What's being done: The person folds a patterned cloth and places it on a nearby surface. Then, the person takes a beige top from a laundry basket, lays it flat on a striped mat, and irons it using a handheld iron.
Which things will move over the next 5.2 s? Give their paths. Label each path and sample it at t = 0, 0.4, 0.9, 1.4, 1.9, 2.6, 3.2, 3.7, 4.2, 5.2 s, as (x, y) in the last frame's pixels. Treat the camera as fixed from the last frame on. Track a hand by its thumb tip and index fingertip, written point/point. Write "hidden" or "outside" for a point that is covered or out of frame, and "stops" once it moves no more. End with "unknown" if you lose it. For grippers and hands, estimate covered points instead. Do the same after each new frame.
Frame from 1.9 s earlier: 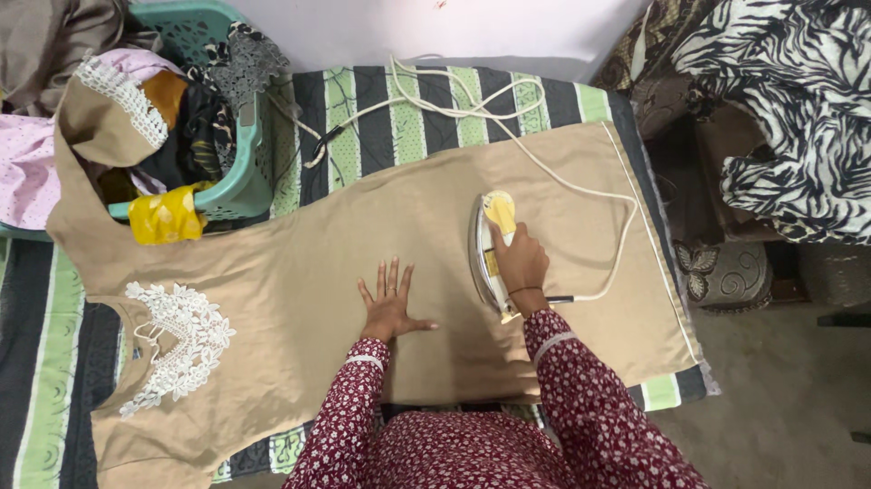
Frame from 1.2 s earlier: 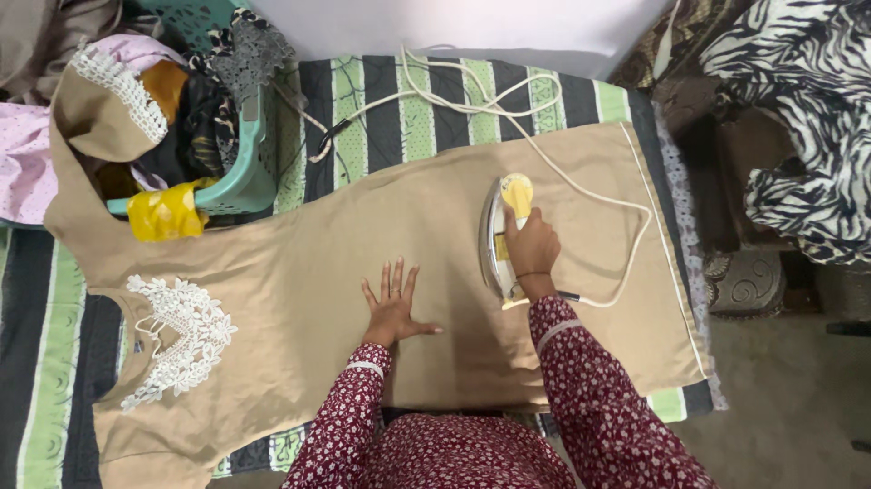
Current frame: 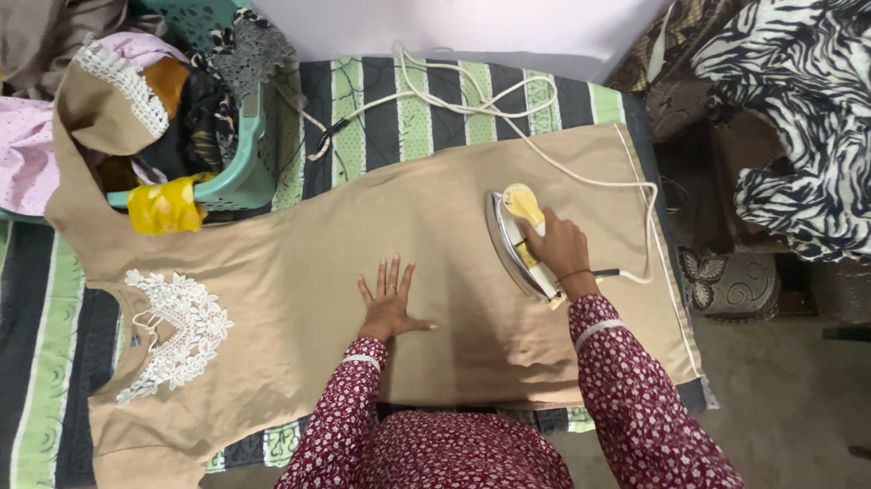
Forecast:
white and yellow clothes iron: (528, 246) (539, 245) (542, 195) (534, 165) (534, 176) (499, 223) (471, 192) (461, 208) (444, 222) (427, 234)
left hand: (435, 333)/(409, 263) (434, 333)/(411, 261) (432, 280)/(413, 240) (430, 273)/(413, 204) (433, 273)/(414, 207) (435, 272)/(414, 207) (435, 275)/(415, 210) (417, 275)/(396, 216) (407, 278)/(379, 219) (392, 291)/(363, 243)
right hand: (519, 221)/(542, 226) (532, 226)/(559, 228) (536, 175)/(562, 171) (528, 138)/(554, 133) (528, 143)/(543, 155) (482, 208)/(496, 196) (456, 161)/(480, 170) (444, 180)/(462, 195) (429, 199)/(455, 196) (411, 210)/(428, 217)

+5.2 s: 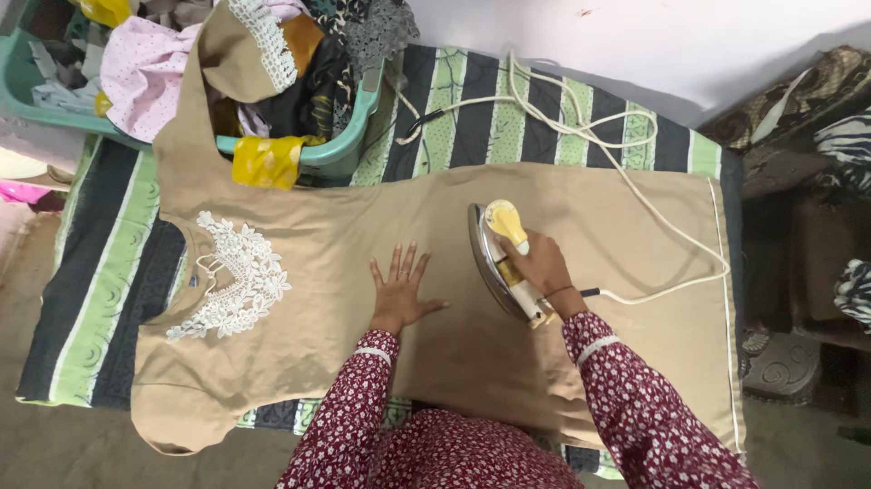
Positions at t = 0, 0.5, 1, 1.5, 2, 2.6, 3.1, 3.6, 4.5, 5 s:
white and yellow clothes iron: (509, 264) (500, 252) (487, 223) (486, 255) (476, 233) (475, 230) (498, 282) (550, 289) (610, 322) (622, 360)
left hand: (448, 308)/(425, 251) (447, 317)/(426, 249) (447, 318)/(425, 249) (449, 316)/(427, 248) (451, 316)/(428, 248) (449, 314)/(415, 242) (448, 320)/(413, 243) (444, 322)/(410, 246) (442, 341)/(406, 273) (460, 363)/(424, 289)
right hand: (500, 237)/(510, 245) (491, 226)/(511, 229) (478, 191)/(496, 202) (475, 229)/(488, 237) (467, 208)/(490, 197) (463, 209)/(484, 199) (478, 278)/(493, 254) (535, 293)/(552, 274) (609, 299)/(627, 300) (620, 344)/(646, 347)

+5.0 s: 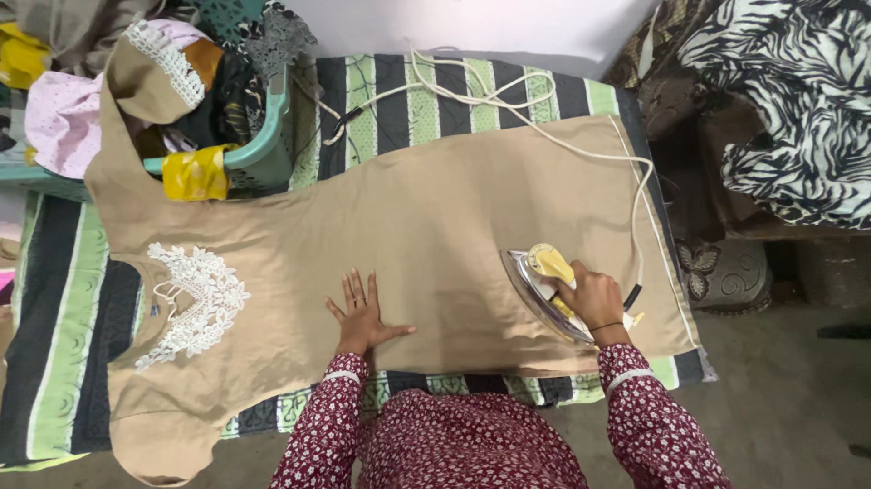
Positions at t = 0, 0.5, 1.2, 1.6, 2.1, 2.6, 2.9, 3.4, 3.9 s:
white and yellow clothes iron: (553, 293) (572, 264) (597, 292) (615, 312) (617, 315) (613, 315) (611, 316) (608, 319) (605, 319)
left hand: (412, 334)/(367, 273) (417, 339)/(372, 282) (503, 376)/(495, 348) (508, 359)/(496, 342) (493, 358)/(486, 338) (481, 353)/(494, 317) (452, 373)/(457, 334) (493, 351)/(503, 337) (499, 353)/(506, 333)
right hand: (545, 278)/(572, 277) (559, 247)/(584, 243) (581, 291)/(589, 271) (607, 312)/(599, 298) (611, 317)/(606, 306) stops

